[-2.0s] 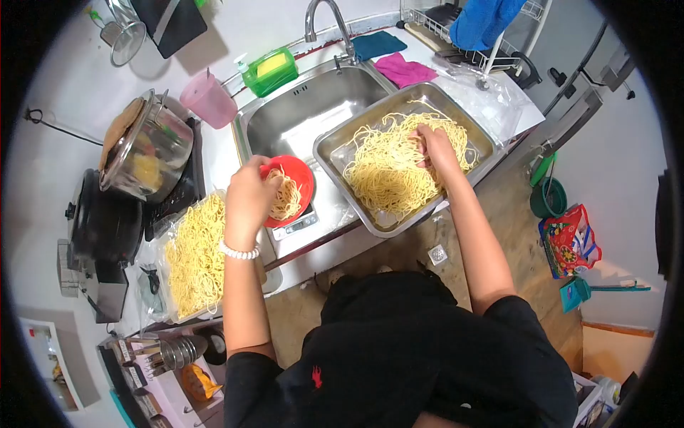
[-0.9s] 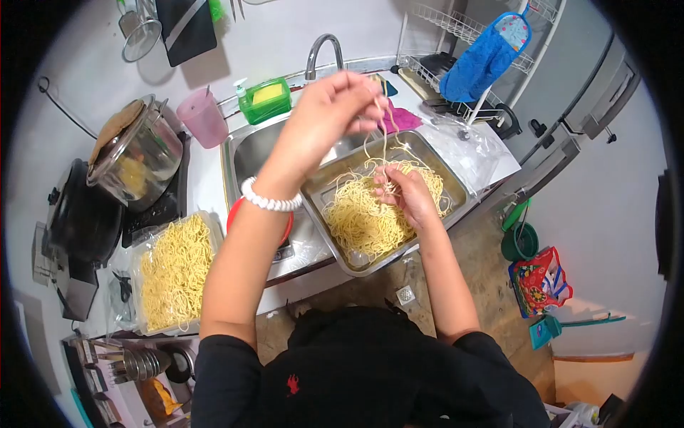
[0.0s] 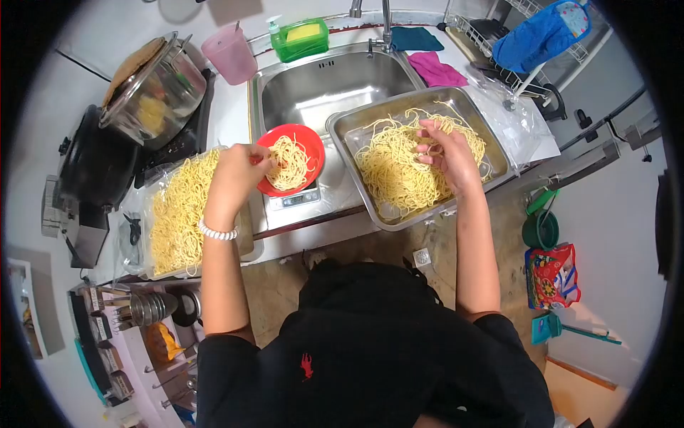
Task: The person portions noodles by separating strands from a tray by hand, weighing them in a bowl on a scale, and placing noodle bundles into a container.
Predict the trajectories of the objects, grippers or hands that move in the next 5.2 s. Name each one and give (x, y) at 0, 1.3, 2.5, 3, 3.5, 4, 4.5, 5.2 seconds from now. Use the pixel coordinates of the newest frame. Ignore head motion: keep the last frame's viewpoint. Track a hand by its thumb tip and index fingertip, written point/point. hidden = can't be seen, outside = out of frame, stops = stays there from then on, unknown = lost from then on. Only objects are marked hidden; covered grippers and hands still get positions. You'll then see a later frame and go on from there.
bundle of yellow noodles: (289, 164) (289, 164) (289, 164) (289, 164) (289, 164) (294, 153) (296, 157) (276, 149)
left hand: (270, 159)/(266, 156) (418, 66)/(420, 74) (250, 189)/(248, 189) (240, 195)/(238, 193) (266, 160)/(251, 155) (291, 163)/(283, 145) (301, 154)/(273, 137) (275, 146)/(282, 142)
right hand: (430, 126)/(421, 124) (435, 126)/(413, 122) (428, 131)/(413, 127) (440, 140)/(439, 147) (464, 148)/(470, 137) (468, 149)/(473, 139) stops

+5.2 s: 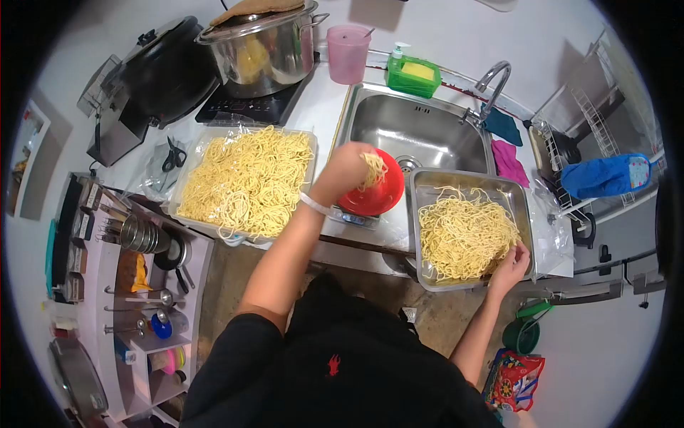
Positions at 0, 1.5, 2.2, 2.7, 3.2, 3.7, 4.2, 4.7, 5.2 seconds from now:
bundle of yellow noodles: (370, 169) (169, 117) (224, 140) (221, 139) hidden hidden hidden hidden hidden
left hand: (369, 165)/(375, 164) (176, 115)/(176, 108) (222, 133)/(231, 134) (221, 148)/(223, 139) (231, 170)/(229, 165) (432, 253)/(441, 244) (467, 233)/(477, 221) (451, 215)/(466, 200) (487, 223)/(491, 214)
right hand: (513, 249)/(518, 243) (216, 162)/(237, 151) (237, 236)/(229, 224) (230, 237)/(224, 228) (348, 239)/(348, 223) (483, 275)/(509, 257) (525, 269)/(545, 256) (536, 275)/(548, 264) (522, 263)/(534, 251)

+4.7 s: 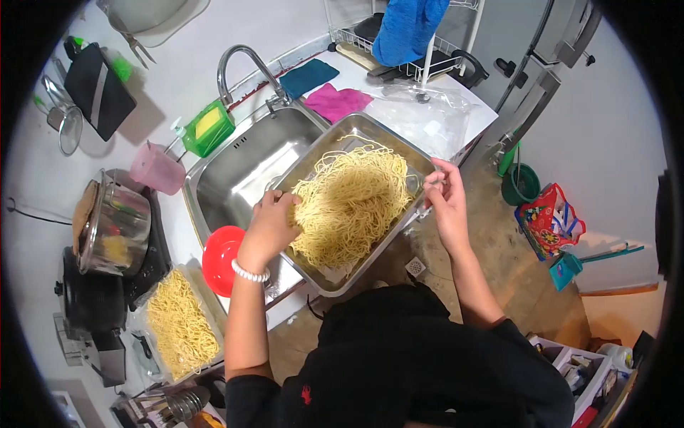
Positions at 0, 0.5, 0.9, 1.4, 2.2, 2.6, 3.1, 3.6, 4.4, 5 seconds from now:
bundle of yellow noodles: hidden (329, 184) (321, 142) (286, 81) (301, 103) (282, 52) (259, 78) (264, 70) (260, 80) (254, 100)
left hand: (295, 227)/(296, 200) (332, 195)/(330, 183) (301, 109)/(298, 106) outside (286, 29)/(294, 27) unknown
right hand: (425, 186)/(430, 160) (399, 191)/(400, 167) (409, 187)/(410, 165) (386, 165)/(382, 150) (304, 188)/(302, 172) (320, 207)/(316, 196) (325, 209)/(323, 199) (324, 209)/(322, 198) (325, 209)/(324, 197) (324, 209)/(327, 195)

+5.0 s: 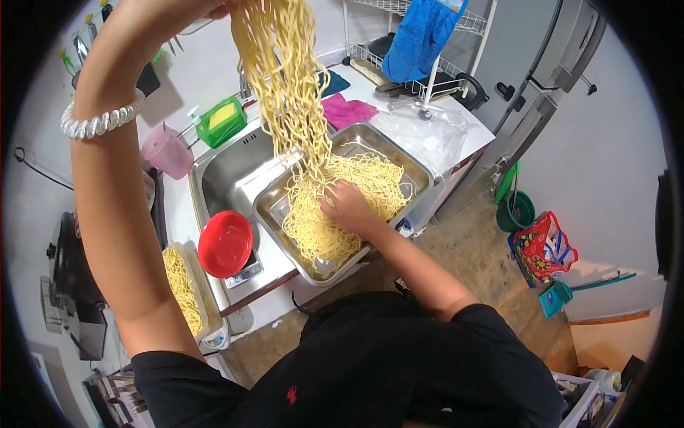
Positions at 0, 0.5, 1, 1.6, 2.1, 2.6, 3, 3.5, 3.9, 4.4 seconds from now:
bundle of yellow noodles: (283, 80) (284, 82) (309, 117) (274, 84) (229, 114) (159, 197) (221, 245) (228, 245) stops
left hand: outside outside/(274, 0) (309, 58)/(309, 58) outside outside (102, 144)/(110, 131) (195, 235)/(200, 231) (213, 241)/(218, 235) (218, 243)/(218, 231) (153, 255)/(155, 247)
right hand: (322, 203)/(326, 192) (328, 195)/(326, 188) (304, 120)/(294, 102) (327, 184)/(322, 190) (334, 194)/(331, 191) stops

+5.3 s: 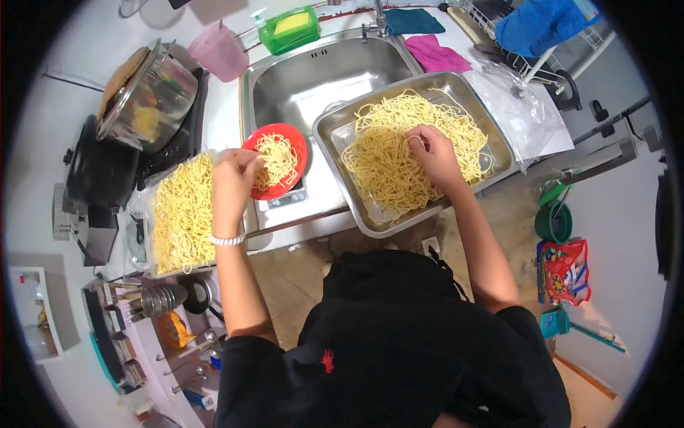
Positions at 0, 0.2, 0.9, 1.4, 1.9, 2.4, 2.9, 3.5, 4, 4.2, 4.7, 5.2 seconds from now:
few loose noodle strands: (263, 159) (248, 147) (165, 98) hidden hidden hidden hidden hidden hidden hidden hidden hidden
left hand: (258, 161)/(257, 155) (236, 144)/(235, 141) (95, 107)/(118, 85) (291, 91)/(296, 80) (271, 153)/(264, 157) (284, 167)/(282, 171) (173, 117)/(180, 118) (396, 101)/(383, 80) (303, 240)/(305, 233) (279, 232)/(281, 224) (257, 251)/(261, 240) (249, 261)/(254, 252)
right hand: (411, 141)/(410, 138) (412, 142)/(409, 137) (412, 142)/(410, 137) (415, 143)/(413, 137) (415, 146)/(412, 136) (415, 144)/(413, 138) (415, 143)/(412, 136) (446, 135)/(437, 125) (342, 146)/(336, 136) (279, 163)/(277, 158) (269, 163)/(273, 164) (200, 72)/(202, 78)

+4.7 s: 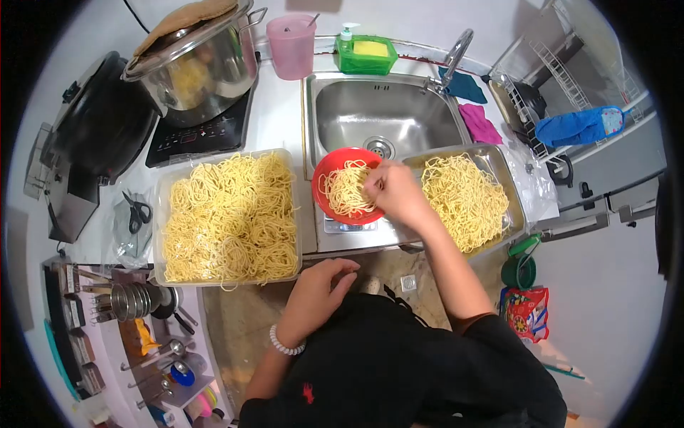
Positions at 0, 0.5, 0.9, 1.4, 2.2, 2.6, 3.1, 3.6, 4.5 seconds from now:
few loose noodle strands: hidden hidden hidden (356, 171) (449, 79) (600, 153) hidden hidden hidden
left hand: (352, 277)/(354, 266) (347, 287)/(351, 278) (352, 291)/(356, 283) (351, 299)/(354, 288) (384, 282)/(388, 273) (414, 278)/(418, 268) (423, 274)/(424, 267) (431, 282)/(434, 274) (321, 184)/(323, 172)
right hand: (371, 189)/(374, 192) (464, 106)/(456, 110) (473, 169)/(483, 158) (361, 173)/(364, 170) (493, 39)/(464, 45) unknown

